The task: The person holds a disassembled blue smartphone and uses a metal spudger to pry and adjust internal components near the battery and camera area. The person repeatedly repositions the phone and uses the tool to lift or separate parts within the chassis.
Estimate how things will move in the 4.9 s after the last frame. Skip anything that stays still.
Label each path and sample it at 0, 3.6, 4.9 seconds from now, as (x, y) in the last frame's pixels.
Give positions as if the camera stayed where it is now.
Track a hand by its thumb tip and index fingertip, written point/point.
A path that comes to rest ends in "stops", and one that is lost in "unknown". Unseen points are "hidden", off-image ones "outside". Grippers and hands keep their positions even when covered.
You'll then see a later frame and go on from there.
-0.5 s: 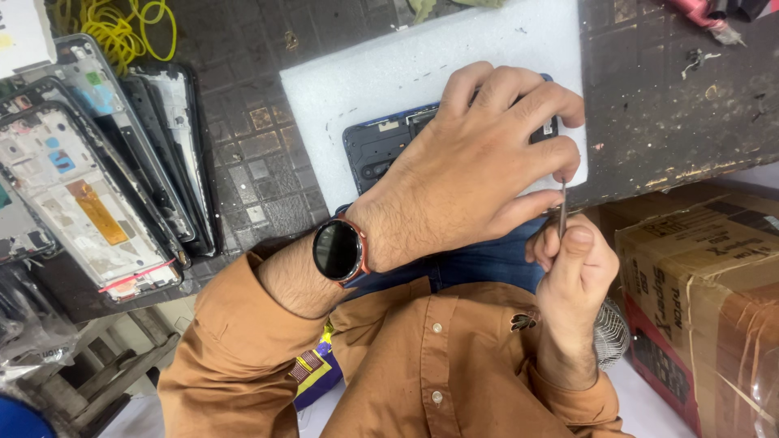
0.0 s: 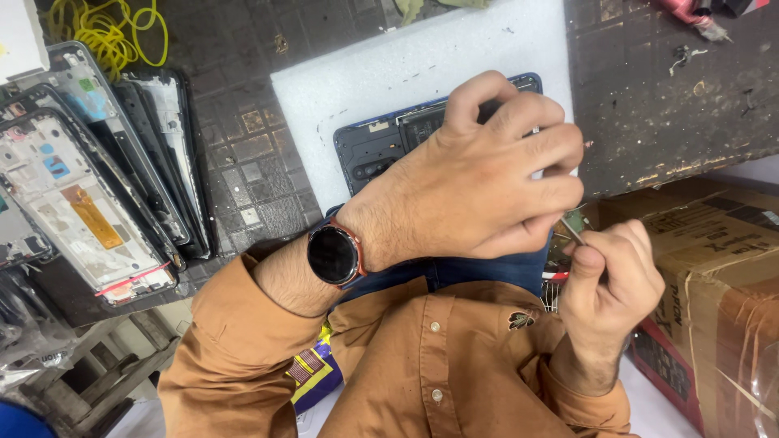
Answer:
metal tweezers: (576, 236) (600, 209) (523, 250)
left hand: (545, 207)/(531, 204) (458, 132)/(430, 63) (456, 166)/(443, 97)
right hand: (576, 237)/(574, 245) (561, 194)/(591, 195) (504, 234)/(541, 240)

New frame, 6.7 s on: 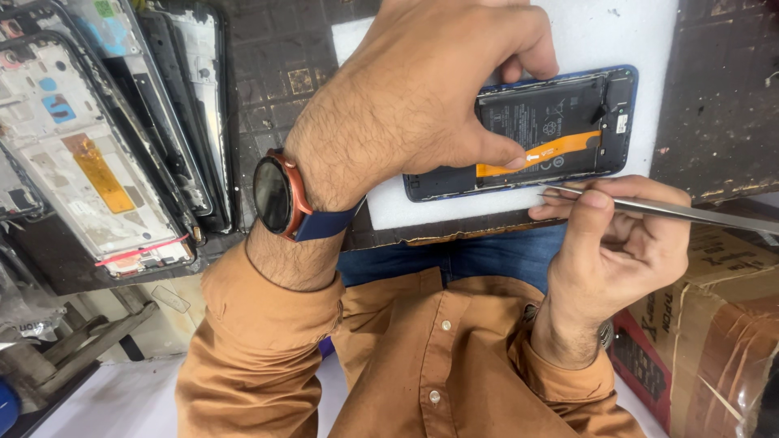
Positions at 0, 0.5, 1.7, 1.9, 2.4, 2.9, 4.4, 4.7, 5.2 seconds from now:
metal tweezers: (663, 211) (667, 175) (684, 201) (681, 197) (681, 173) (677, 168) (548, 261) stops
left hand: (522, 155)/(531, 74) (525, 156)/(537, 74) (526, 163)/(547, 78) (528, 165)/(547, 78) (524, 165)/(541, 79) (524, 164)/(545, 80) (520, 163)/(534, 85) stops
right hand: (599, 180)/(608, 186) (599, 164)/(603, 164) (603, 180)/(611, 183) (597, 179)/(601, 183) (584, 171)/(588, 169) (573, 177)/(579, 176) (526, 221)/(546, 249) stops

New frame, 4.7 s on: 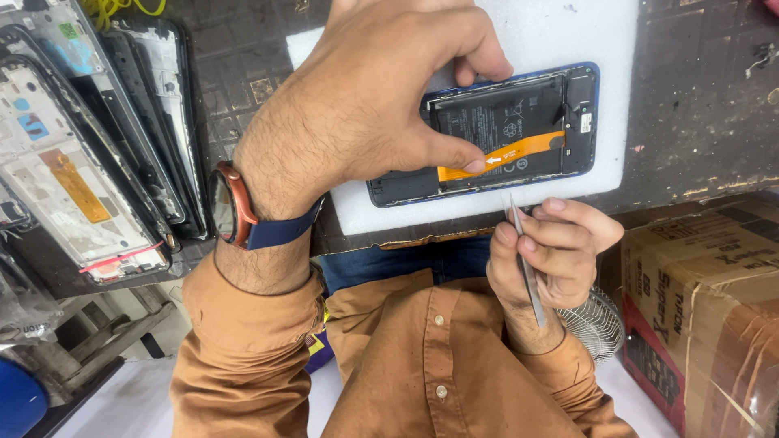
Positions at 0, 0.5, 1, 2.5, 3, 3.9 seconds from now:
metal tweezers: (525, 260) (525, 261) (510, 252) (507, 254) (508, 256) (615, 259)
right hand: (500, 218)/(525, 249) (499, 217)/(524, 247) (488, 211)/(506, 242) (490, 205)/(504, 242) (485, 205)/(503, 240) (522, 233)/(546, 228)

